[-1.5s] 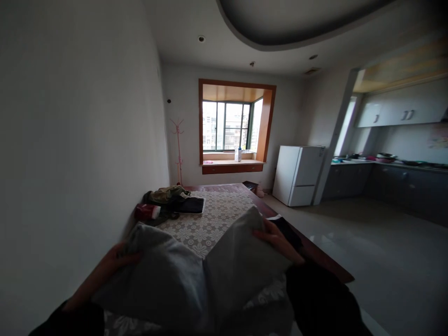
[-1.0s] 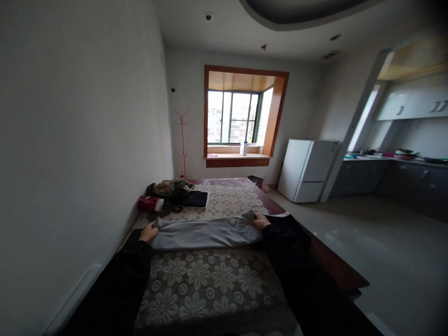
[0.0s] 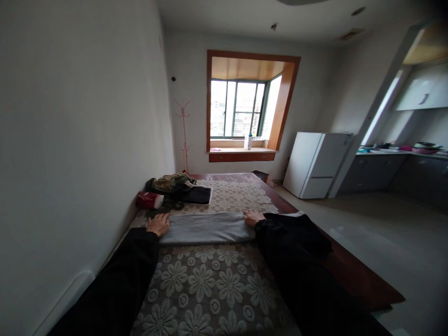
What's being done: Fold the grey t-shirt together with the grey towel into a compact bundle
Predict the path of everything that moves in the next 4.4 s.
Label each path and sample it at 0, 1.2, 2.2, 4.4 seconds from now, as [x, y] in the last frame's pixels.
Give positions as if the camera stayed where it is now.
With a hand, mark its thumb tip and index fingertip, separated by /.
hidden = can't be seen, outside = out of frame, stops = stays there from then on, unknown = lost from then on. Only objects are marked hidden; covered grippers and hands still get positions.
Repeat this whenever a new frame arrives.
grey t-shirt: [206, 229] [212, 260] [207, 257] [211, 292]
left hand: [171, 224]/[168, 217] [152, 254]/[152, 256] unknown
right hand: [242, 220]/[243, 215] [264, 251]/[264, 253] [252, 216]/[249, 211] [302, 308]/[290, 293]

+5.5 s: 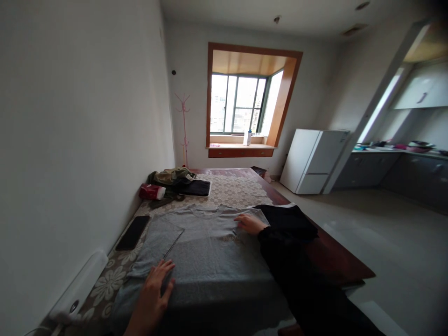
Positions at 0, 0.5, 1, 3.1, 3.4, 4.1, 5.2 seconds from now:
left hand: [172, 279]/[176, 265] [173, 284]/[178, 267] [174, 284]/[178, 267] [156, 213]/[155, 216] [155, 213]/[156, 214] [189, 219]/[186, 210] [195, 217]/[191, 209]
right hand: [239, 227]/[234, 225] [238, 226]/[238, 226] [257, 209]/[258, 209] [258, 208]/[259, 212] [259, 208]/[260, 210] [226, 216]/[226, 207] [221, 218]/[223, 208]

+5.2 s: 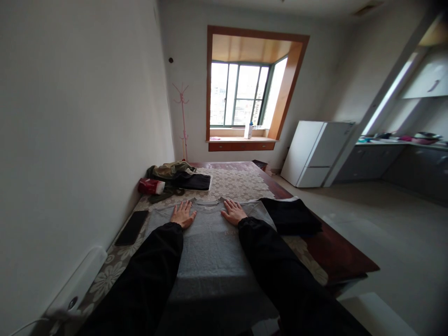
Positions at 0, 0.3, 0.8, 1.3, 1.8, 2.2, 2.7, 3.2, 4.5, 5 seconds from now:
grey t-shirt: [210, 257] [210, 257] [210, 257] [210, 257] [210, 257] [210, 257] [210, 257] [210, 257] [210, 257] [211, 270]
right hand: [222, 212]/[224, 202] [222, 210]/[222, 199] [217, 210]/[222, 199] [217, 210]/[220, 200] [216, 210]/[219, 199] [217, 209]/[219, 199] [250, 211]/[251, 202] [257, 236]/[254, 220] [270, 319]/[263, 303] outside/[282, 332]

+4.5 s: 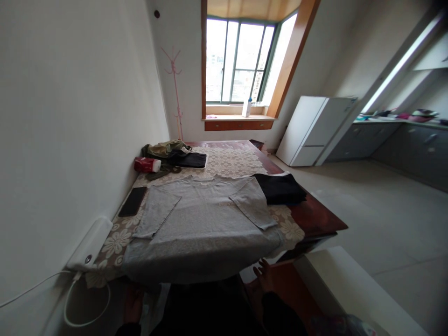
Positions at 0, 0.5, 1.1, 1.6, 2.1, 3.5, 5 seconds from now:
grey t-shirt: [203, 229] [206, 231] [202, 232] [210, 225] [210, 208] [205, 206] [206, 237]
right hand: [255, 266]/[251, 256] [268, 276]/[264, 274] unknown

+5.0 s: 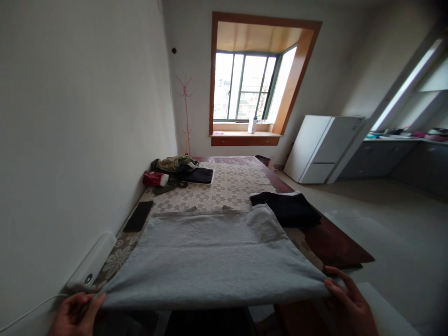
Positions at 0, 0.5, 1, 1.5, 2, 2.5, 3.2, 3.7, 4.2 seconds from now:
grey t-shirt: [211, 259] [211, 261] [211, 262] [211, 248] [210, 248] [210, 252] [211, 243] stops

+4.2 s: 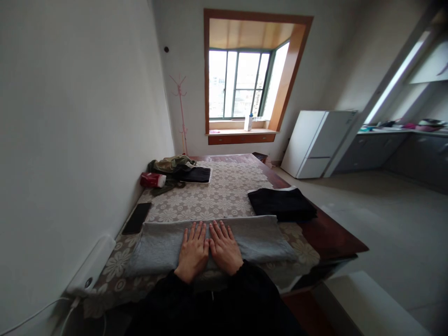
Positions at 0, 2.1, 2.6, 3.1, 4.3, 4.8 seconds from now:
grey t-shirt: [210, 244] [210, 244] [212, 245] [213, 241] [197, 251] [189, 247]
left hand: [206, 242]/[207, 226] [145, 259]/[145, 246] [142, 244]/[135, 243] [147, 237]/[144, 232] [117, 263]/[121, 253] [137, 242]/[129, 233]
right hand: [210, 241]/[209, 226] [268, 243]/[272, 229] [278, 252]/[284, 240] [278, 252]/[287, 238] [222, 239]/[222, 221] [194, 238]/[190, 224]

